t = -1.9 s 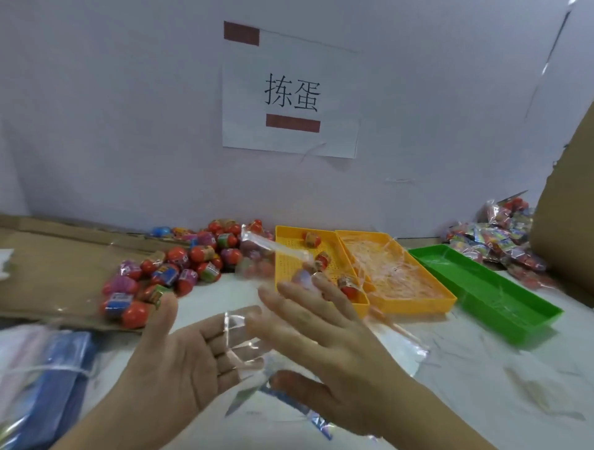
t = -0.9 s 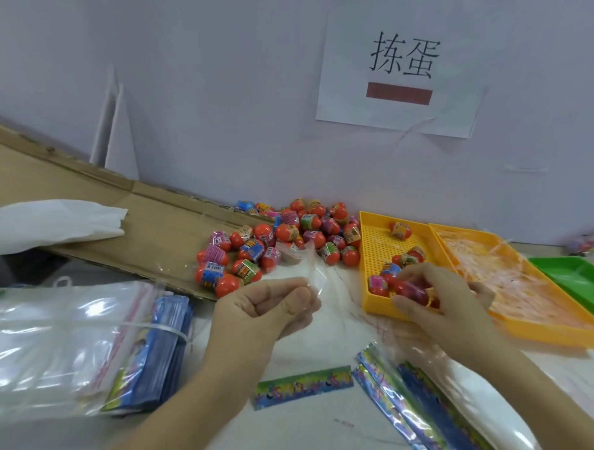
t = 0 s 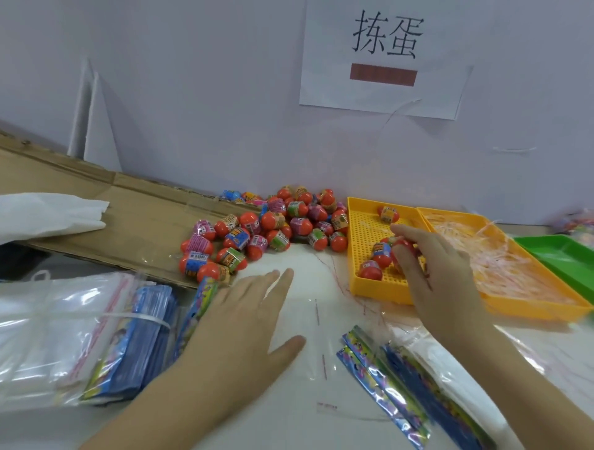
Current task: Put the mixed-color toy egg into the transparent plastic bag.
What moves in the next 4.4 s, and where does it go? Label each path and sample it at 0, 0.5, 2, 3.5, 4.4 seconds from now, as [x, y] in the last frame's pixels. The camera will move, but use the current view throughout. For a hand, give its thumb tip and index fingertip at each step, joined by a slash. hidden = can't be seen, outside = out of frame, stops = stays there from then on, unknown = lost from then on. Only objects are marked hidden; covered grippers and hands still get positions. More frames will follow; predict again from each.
transparent plastic bag with colorful header: [274, 339] [211, 334] [298, 357] [299, 275] [313, 303]
red toy egg with pink wrapper: [407, 252] [357, 278] [298, 305] [285, 298] [299, 330]
red toy egg with purple wrapper: [369, 271] hidden hidden [397, 242] [319, 258]
left hand: [305, 320]/[295, 258] [287, 291]/[271, 296] [346, 321]/[307, 246] [304, 302]/[296, 268] [320, 312]/[317, 279]
right hand: [397, 246]/[387, 227] [372, 263]/[355, 245] [348, 284]/[308, 288] [386, 243]/[395, 228] [325, 250]/[320, 239]

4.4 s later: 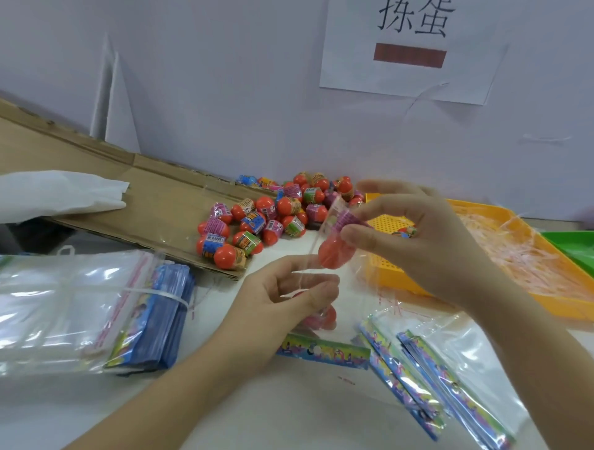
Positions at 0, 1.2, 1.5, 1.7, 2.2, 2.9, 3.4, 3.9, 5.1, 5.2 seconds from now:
transparent plastic bag with colorful header: [330, 288] [335, 282] [331, 286] [330, 292] [302, 268] [307, 269] [329, 273] [320, 272] [311, 284] [315, 289]
red toy egg with pink wrapper: [316, 314] [298, 301] [309, 307] [307, 313] [296, 300] [298, 301] [299, 302] [293, 299] [301, 320] [303, 324]
red toy egg with purple wrapper: [340, 241] [348, 269] [350, 269] [356, 256] [400, 248] [388, 252] stops
red toy egg with blue wrapper: hidden hidden hidden hidden hidden [421, 211] [345, 229] [313, 265] [325, 297] [327, 302]
red toy egg with gold wrapper: hidden hidden hidden hidden hidden hidden hidden hidden [390, 195] [365, 218]
left hand: [338, 297]/[335, 264] [344, 303]/[335, 253] [332, 286]/[332, 282] [322, 275]/[327, 271] [309, 274]/[302, 246] [305, 274]/[311, 253] [342, 288]/[324, 229] [336, 285]/[327, 238] [307, 280]/[315, 264] [314, 283]/[316, 248]
right hand: [347, 233]/[340, 223] [349, 271]/[331, 260] [347, 279]/[331, 260] [339, 277]/[332, 251] [388, 258]/[386, 226] [413, 225]/[411, 194] [356, 230]/[333, 199] [308, 253]/[311, 249] [374, 212]/[380, 163] [358, 236]/[367, 184]

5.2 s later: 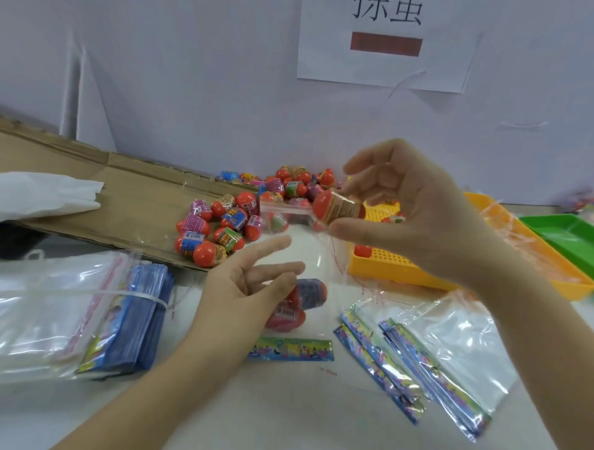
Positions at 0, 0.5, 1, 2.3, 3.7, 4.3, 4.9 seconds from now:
transparent plastic bag with colorful header: [295, 282] [307, 288] [305, 287] [281, 281] [297, 272] [295, 276] [300, 271]
red toy egg with pink wrapper: [284, 317] [294, 325] [293, 325] [266, 317] hidden hidden [269, 309]
red toy egg with blue wrapper: [308, 294] [320, 303] [320, 303] [292, 297] [305, 291] stops
red toy egg with gold wrapper: [338, 208] [314, 218] [313, 224] [266, 290] [275, 281] [278, 282] [280, 282]
red toy egg with green wrapper: hidden hidden hidden [401, 235] [303, 215] [294, 228] [305, 211]
left hand: [294, 276]/[295, 241] [314, 293]/[315, 238] [306, 293]/[298, 229] [268, 253]/[278, 229] [310, 293]/[296, 229] [314, 297]/[293, 216] [307, 298]/[250, 206]
right hand: [331, 227]/[338, 174] [317, 228]/[310, 201] [317, 232]/[300, 218] [389, 235]/[389, 218] [296, 224]/[292, 198] [293, 240]/[284, 221] [316, 199]/[320, 199]

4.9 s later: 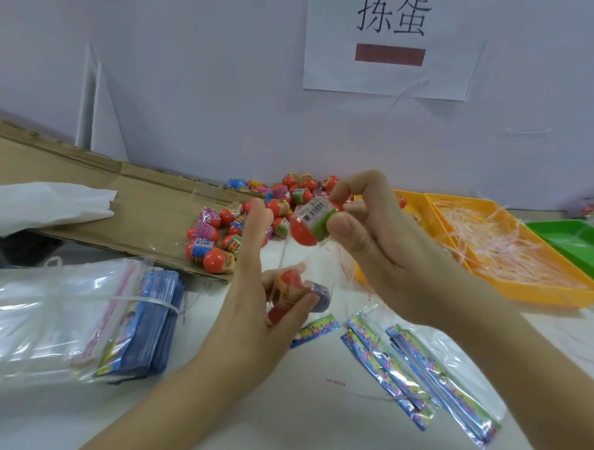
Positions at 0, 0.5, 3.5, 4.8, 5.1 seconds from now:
transparent plastic bag with colorful header: [308, 278] [306, 278] [291, 287] [302, 284] [307, 285]
red toy egg with pink wrapper: [278, 315] [276, 313] [272, 322] [288, 313] [296, 310]
red toy egg with blue wrapper: [316, 297] [313, 294] [308, 312] [324, 301] [329, 300]
red toy egg with gold wrapper: [289, 289] [284, 285] [278, 283] [291, 276] [292, 273]
red toy egg with green wrapper: [314, 221] [321, 232] [307, 271] [320, 261] [323, 262]
left hand: [315, 304]/[261, 216] [311, 301]/[274, 221] [266, 246]/[258, 220] [277, 247]/[280, 242] [276, 251]/[281, 239]
right hand: [324, 210]/[328, 209] [314, 240]/[317, 223] [416, 189]/[417, 199] [308, 244]/[297, 249] [319, 241]/[310, 241]

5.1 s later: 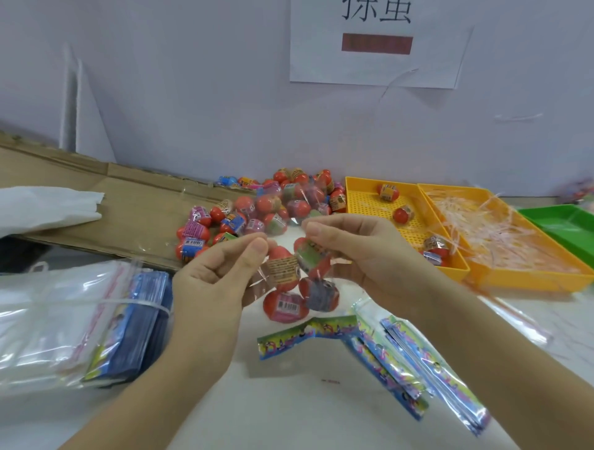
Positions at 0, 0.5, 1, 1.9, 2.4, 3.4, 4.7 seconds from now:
transparent plastic bag with colorful header: [297, 280] [297, 281] [296, 291] [307, 313] [310, 317] [319, 321] hidden
red toy egg with pink wrapper: [286, 306] [284, 302] [279, 300] [293, 321] [296, 322] [307, 331] hidden
red toy egg with blue wrapper: [319, 294] [317, 291] [314, 292] [324, 313] [327, 314] [336, 316] hidden
red toy egg with gold wrapper: [281, 269] [278, 264] [280, 265] [289, 288] [290, 289] [295, 298] hidden
red toy egg with green wrapper: [312, 256] [308, 256] [309, 256] [316, 280] [317, 280] [319, 285] hidden
left hand: [263, 247]/[269, 235] [257, 247]/[264, 231] [255, 252]/[260, 244] [266, 283]/[268, 284] [257, 290]/[273, 299] [268, 303]/[278, 311] unknown
right hand: [308, 235]/[299, 235] [320, 243]/[319, 236] [327, 245]/[331, 238] [332, 266]/[325, 269] [334, 271]/[333, 280] [351, 268]/[347, 266] unknown

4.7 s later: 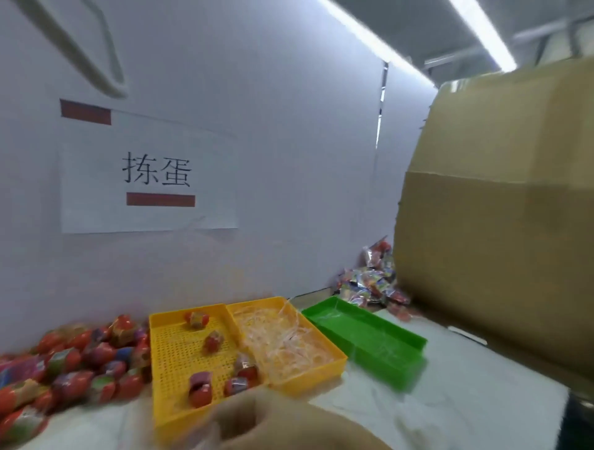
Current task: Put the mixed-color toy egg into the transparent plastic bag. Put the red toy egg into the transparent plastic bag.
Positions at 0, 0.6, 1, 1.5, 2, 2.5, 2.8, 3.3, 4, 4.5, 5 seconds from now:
transparent plastic bag with colorful header: outside outside outside [232, 393] outside outside outside outside outside outside outside
red toy egg with green barcode wrapper: hidden hidden hidden hidden hidden [119, 356] outside outside [26, 412] outside outside

